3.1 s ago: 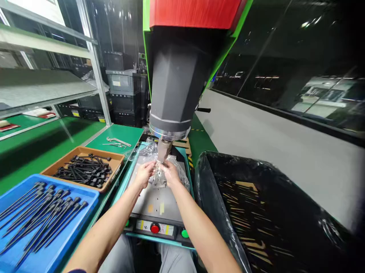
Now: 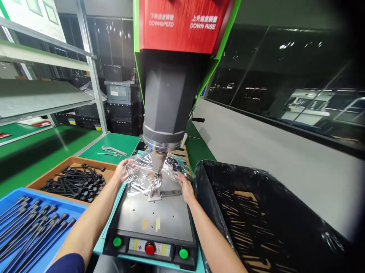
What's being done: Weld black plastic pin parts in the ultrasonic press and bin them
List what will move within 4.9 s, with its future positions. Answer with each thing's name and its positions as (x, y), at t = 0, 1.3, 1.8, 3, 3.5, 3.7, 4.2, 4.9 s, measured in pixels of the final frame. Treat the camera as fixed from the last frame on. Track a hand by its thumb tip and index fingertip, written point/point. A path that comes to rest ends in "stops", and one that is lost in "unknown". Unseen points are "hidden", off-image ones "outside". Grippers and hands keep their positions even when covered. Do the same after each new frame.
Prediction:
clear plastic film: (153, 173) (150, 179) (155, 179) (155, 179) (155, 179) (155, 179) (155, 179) (151, 181)
left hand: (129, 160)/(132, 159) (131, 194)/(130, 189) (110, 224)/(103, 214) (116, 240)/(110, 223) (140, 207)/(139, 205) (144, 197)/(147, 201) (144, 205)/(143, 205) (136, 194)/(135, 189)

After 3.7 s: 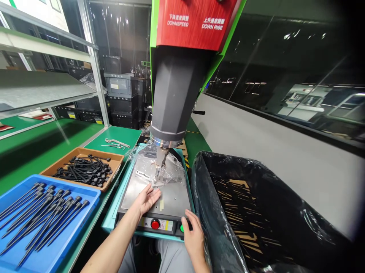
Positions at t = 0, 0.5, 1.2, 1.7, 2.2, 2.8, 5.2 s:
clear plastic film: (160, 168) (160, 168) (156, 168) (152, 169) (158, 170) stops
black plastic pin: (157, 173) (157, 173) (161, 167) (160, 190) (153, 207) (138, 213) hidden
left hand: (150, 183)/(152, 186) (150, 189)/(149, 190) (144, 179)/(142, 175) (141, 175)/(139, 172) (144, 210)/(145, 201) (133, 235)/(135, 235) unknown
right hand: (184, 217)/(183, 212) (160, 187)/(160, 180) (159, 166)/(160, 161) (161, 184)/(161, 180) (153, 212)/(153, 204) (140, 210)/(140, 204) unknown

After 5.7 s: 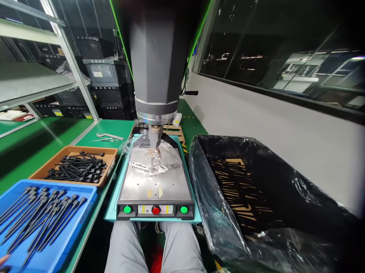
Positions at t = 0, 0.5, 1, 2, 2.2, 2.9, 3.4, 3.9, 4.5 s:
black plastic pin: hidden (217, 259) (156, 229) (157, 223) (156, 227) (164, 229) (186, 213) (166, 201) hidden
small black cap: hidden (139, 216) (143, 225) (147, 218) (147, 222) (158, 211) (182, 191) hidden hidden

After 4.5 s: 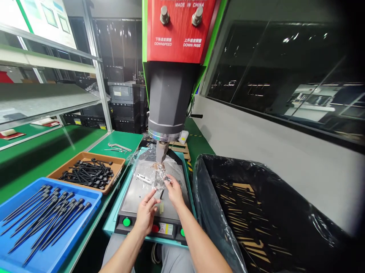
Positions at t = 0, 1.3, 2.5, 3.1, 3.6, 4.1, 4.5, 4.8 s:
left hand: (155, 196)/(155, 190) (152, 194)/(153, 186) (157, 202)/(158, 196) (127, 218)/(119, 209) (126, 220)/(121, 210) (139, 214)/(134, 200) (161, 199)/(148, 179) (159, 196)/(152, 177)

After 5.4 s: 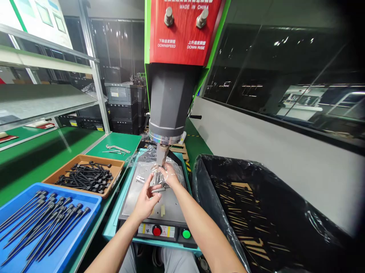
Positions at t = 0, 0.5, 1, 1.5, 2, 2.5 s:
black plastic pin: (159, 176) (165, 201) (167, 210) (162, 214) (152, 220) (146, 216)
small black cap: hidden (171, 188) (170, 195) (165, 201) (154, 217) (154, 202)
left hand: (160, 193)/(152, 174) (161, 193)/(152, 175) (166, 224)/(169, 227) (163, 226)/(166, 224) (155, 221)/(159, 214) (140, 239)/(146, 230)
right hand: (160, 167)/(158, 165) (171, 192)/(168, 186) (172, 200)/(169, 195) (164, 208)/(164, 200) (149, 225)/(151, 216) (154, 207)/(152, 199)

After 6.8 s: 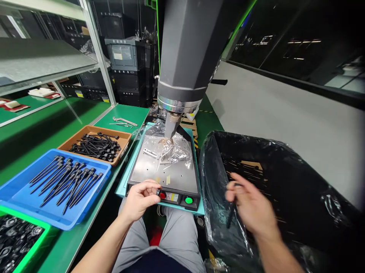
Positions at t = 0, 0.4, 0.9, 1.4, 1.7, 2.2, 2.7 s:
black plastic pin: (232, 209) (165, 203) (166, 202) (173, 218) (169, 205) (172, 201) (181, 181)
small black cap: (158, 192) (155, 191) (163, 195) (164, 196) (165, 197) (170, 197) hidden
left hand: (160, 199)/(158, 188) (155, 196)/(155, 188) (159, 199)/(164, 193) (161, 198)/(163, 196) (163, 199)/(164, 198) (168, 205)/(172, 195) (181, 183)/(173, 162)
right hand: (233, 183)/(228, 175) (165, 202)/(163, 185) (163, 200)/(165, 196) (164, 200)/(164, 197) (164, 201)/(164, 198) (169, 199)/(168, 196) (179, 167)/(177, 168)

